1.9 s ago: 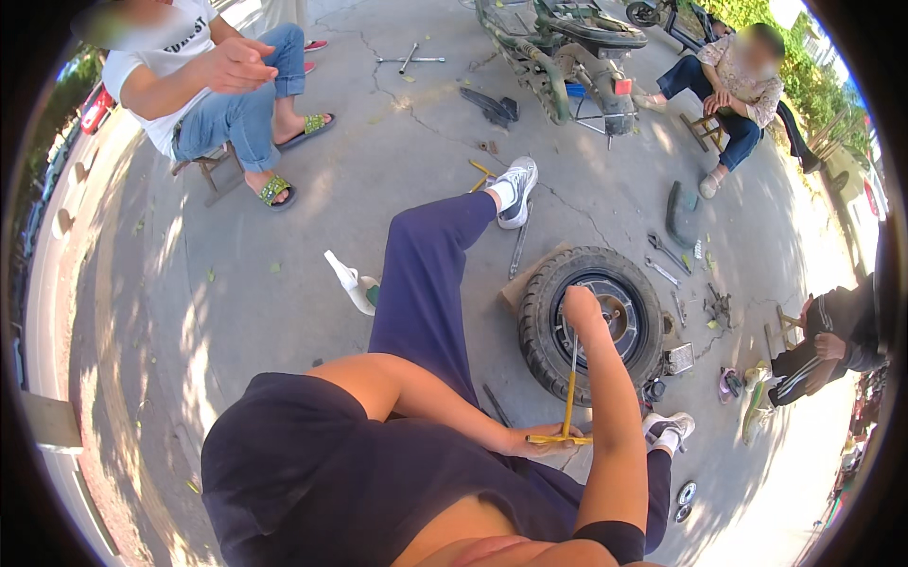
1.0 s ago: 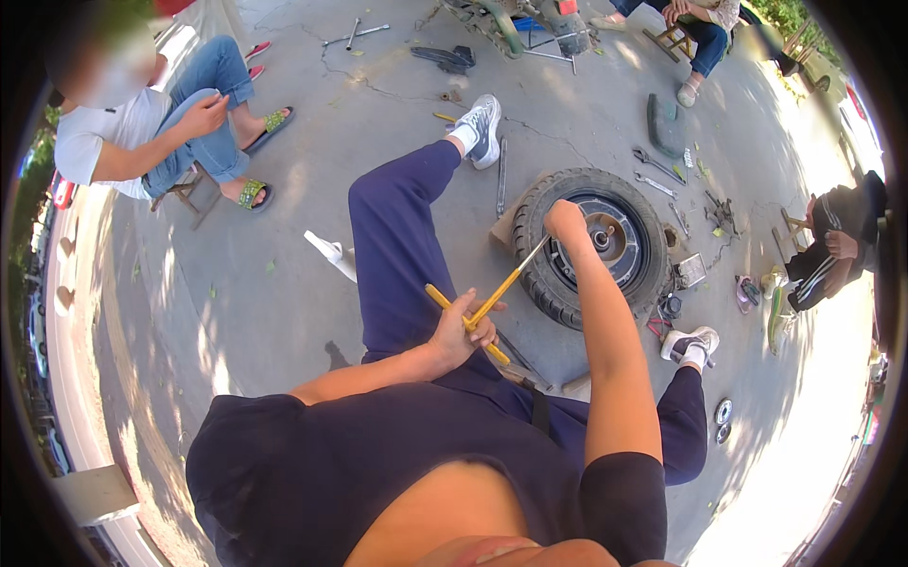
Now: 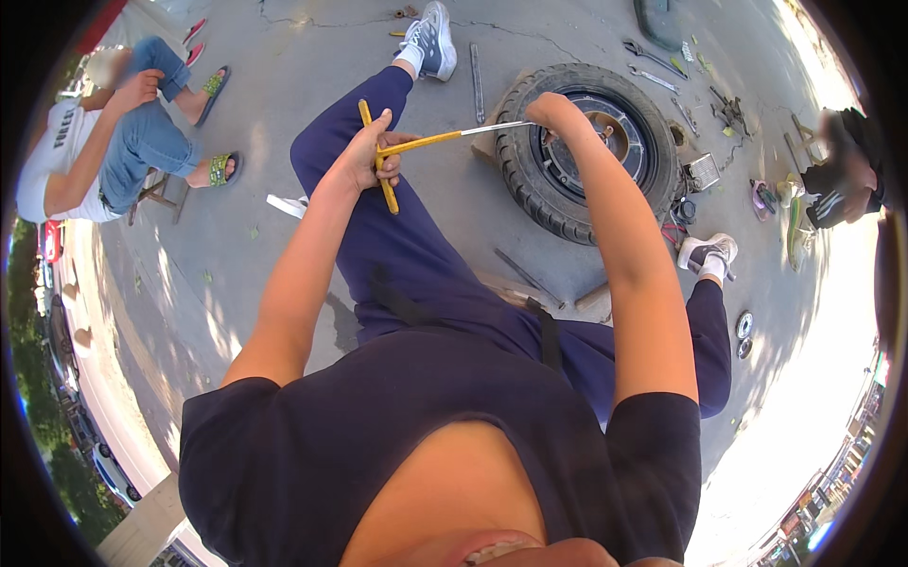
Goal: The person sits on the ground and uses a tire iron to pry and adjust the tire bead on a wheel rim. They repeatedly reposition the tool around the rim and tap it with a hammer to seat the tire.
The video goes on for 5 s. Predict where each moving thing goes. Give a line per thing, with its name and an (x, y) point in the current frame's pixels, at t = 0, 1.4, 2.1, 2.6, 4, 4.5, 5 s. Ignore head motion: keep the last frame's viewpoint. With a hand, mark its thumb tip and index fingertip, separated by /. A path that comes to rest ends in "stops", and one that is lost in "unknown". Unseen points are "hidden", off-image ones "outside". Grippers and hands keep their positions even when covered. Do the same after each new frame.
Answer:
yellow T-handle socket wrench: (433, 139) (437, 86) (442, 77) (431, 113) (461, 88) (503, 166) (543, 193)
left hand: (388, 107)/(420, 142) (414, 48)/(417, 71) (426, 38)/(425, 61) (389, 73)/(401, 96) (412, 58)/(432, 71) (449, 163)/(469, 174) (517, 225)/(536, 218)
right hand: (538, 117)/(544, 124) (529, 120)/(535, 136) (526, 120)/(532, 137) (539, 116)/(537, 139) (572, 66)/(581, 91) (562, 77)/(579, 96) (556, 85)/(577, 100)

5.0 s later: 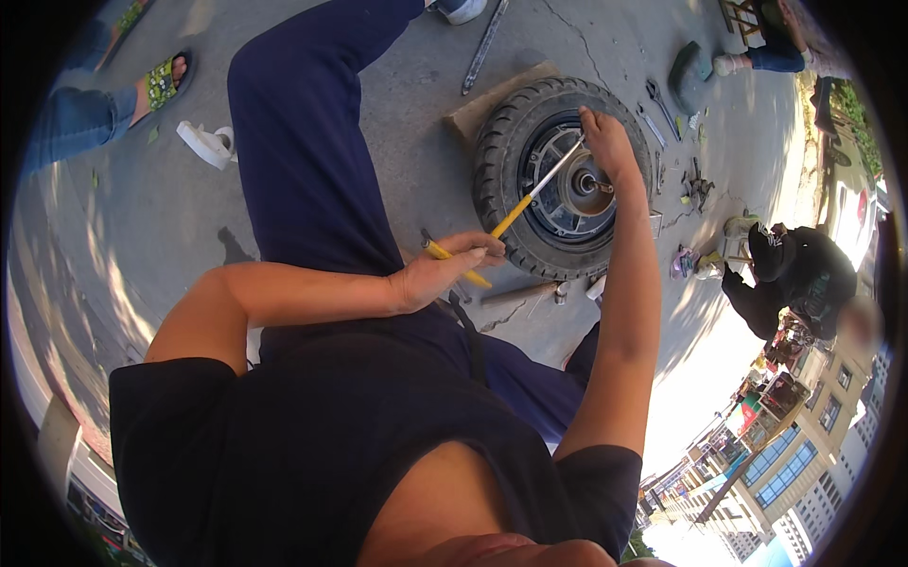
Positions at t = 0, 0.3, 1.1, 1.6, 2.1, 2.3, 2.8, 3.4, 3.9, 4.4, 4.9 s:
yellow T-handle socket wrench: (514, 215) (526, 220) (451, 117) (518, 13) (610, 39) (636, 85) (632, 185) (582, 176) (523, 152) (468, 134) (471, 142)
left hand: (481, 253)/(500, 245) (497, 256)/(517, 249) (395, 107)/(416, 106) outside (645, 20)/(639, 8) (685, 79)/(683, 69) (665, 256)/(658, 246) (510, 282)/(519, 278) (440, 223)/(441, 217) (412, 161)/(417, 158) (420, 165)/(430, 160)
right hand: (580, 106)/(588, 127) (587, 107)/(591, 125) (574, 93)/(573, 122) (579, 97)/(578, 105) (601, 133)/(595, 105) (640, 164)/(647, 141) (711, 317)/(713, 306) (616, 477)/(625, 477) (644, 463)/(663, 446) (614, 289)/(617, 280) (609, 306)/(609, 299)

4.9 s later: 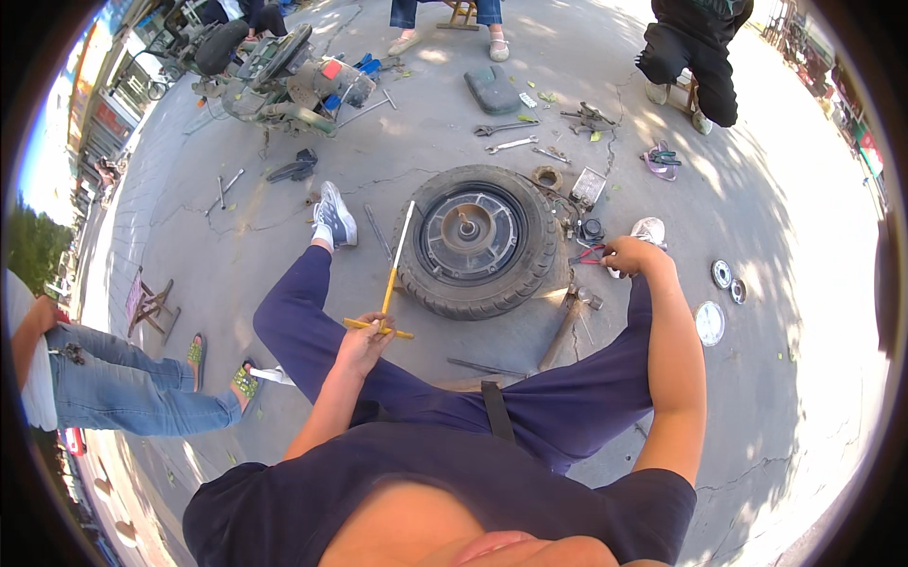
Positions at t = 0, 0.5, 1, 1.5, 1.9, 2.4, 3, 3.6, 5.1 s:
yellow T-handle socket wrench: (390, 286) (380, 278) (385, 273) (393, 272) (391, 277) (370, 277) (362, 211) (424, 157) (431, 277)
left hand: (377, 320)/(383, 315) (361, 300)/(363, 289) (366, 298)/(366, 281) (376, 303)/(378, 289) (376, 302)/(382, 297) (336, 292)/(342, 291) (320, 190)/(323, 193) (417, 101)/(425, 107) (461, 329)/(466, 311)
right hand: (602, 262)/(607, 259) (667, 225)/(660, 223) (664, 233)/(655, 228) (488, 70)/(500, 64) (483, 234)/(478, 209) (512, 236)/(508, 237) (516, 256)/(509, 259) (533, 273)/(530, 268) (549, 236)/(545, 223)

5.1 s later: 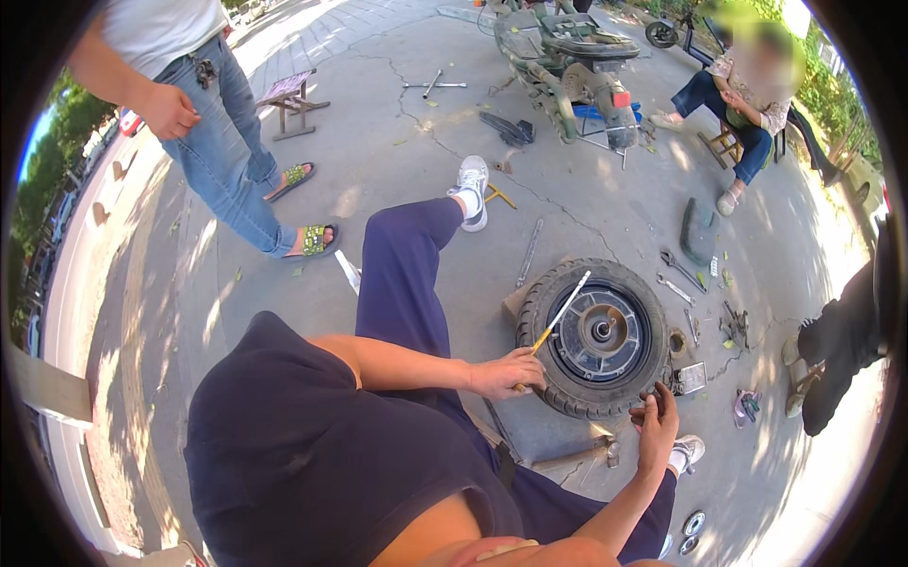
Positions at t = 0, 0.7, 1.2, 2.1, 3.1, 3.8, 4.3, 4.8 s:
yellow T-handle socket wrench: (546, 335) (515, 318) (510, 284) (527, 217) (690, 322) (575, 356) (526, 323) (495, 297)
left hand: (527, 391)/(545, 383) (481, 316)/(478, 316) (464, 264)/(466, 266) (519, 168)/(522, 178) (709, 311)/(701, 318) (581, 417)/(587, 410) (496, 371)/(516, 352) (453, 287)/(453, 291)
right hand: (651, 396)/(656, 382) (632, 380)/(637, 364) (617, 387)/(621, 371) (607, 397)/(609, 386) (612, 407)/(633, 412) (621, 401)/(637, 406) (584, 275)/(593, 265) (575, 270)/(578, 273)

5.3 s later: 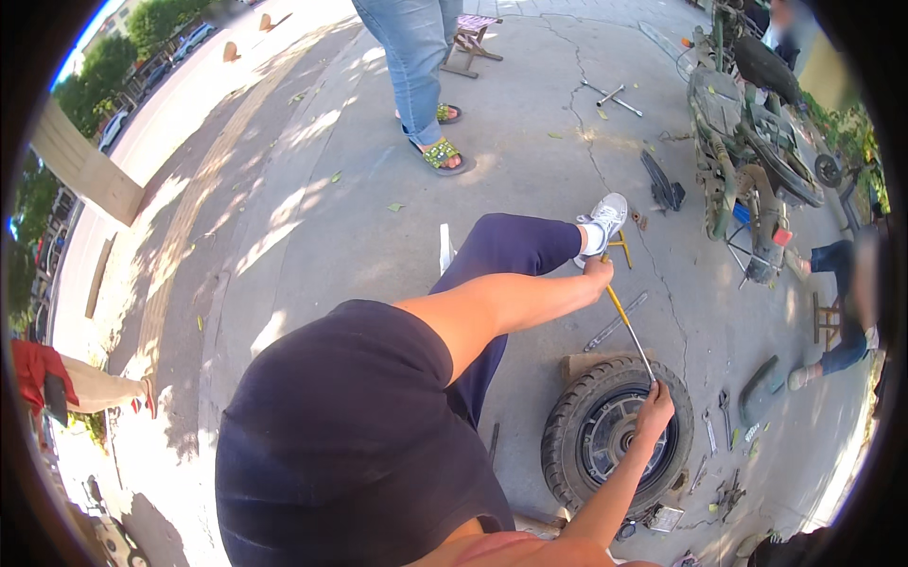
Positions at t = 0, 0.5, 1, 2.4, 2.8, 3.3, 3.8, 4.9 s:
yellow T-handle socket wrench: (619, 309) (663, 309) (683, 288) (718, 370) (702, 376) (692, 419) (678, 470) (616, 476)
left hand: (610, 260)/(606, 264) (675, 257)/(675, 260) (709, 260)/(709, 265) (747, 375)/(747, 383) (746, 402)/(740, 409) (722, 455)/(713, 462) (682, 512)/(669, 512) (580, 526)/(570, 519)
right hand: (657, 383)/(657, 380) (656, 388)/(659, 386) (638, 372)/(641, 372) (639, 372)/(643, 367) (668, 424)/(657, 432) (638, 500)/(635, 504) stops

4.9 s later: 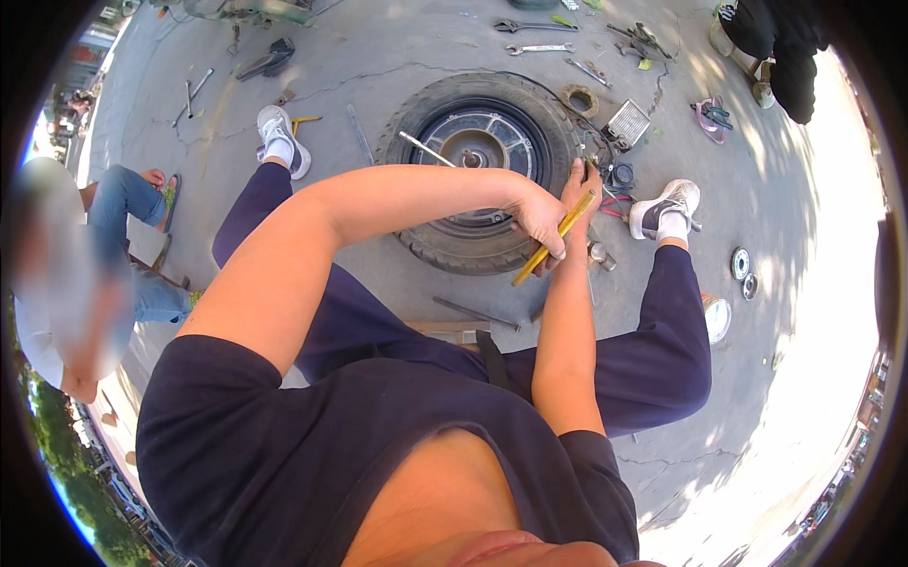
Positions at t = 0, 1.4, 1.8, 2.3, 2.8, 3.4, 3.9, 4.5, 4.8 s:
yellow T-handle socket wrench: (504, 198) (523, 100) (525, 149) (528, 245) (621, 200) (626, 180) (635, 162) stops
thin dark hex key: hidden hidden hidden (331, 169) (348, 189) (360, 202) (359, 206) (358, 211) (366, 197)
left hand: (557, 259)/(546, 265) (621, 115)/(610, 129) (631, 214)/(625, 208) (636, 233)/(648, 228) (403, 120)/(424, 119) (360, 190)/(360, 196) (362, 189)/(352, 196) (350, 196)/(349, 204) (355, 184)/(353, 190)
right hand: (577, 160)/(589, 162) (605, 189)/(602, 189) (595, 179)/(599, 171) (600, 208)/(610, 199) (635, 227)/(622, 234) (611, 218)/(607, 223) (633, 198)/(633, 200) (645, 187)/(634, 200) (633, 192)/(633, 196)

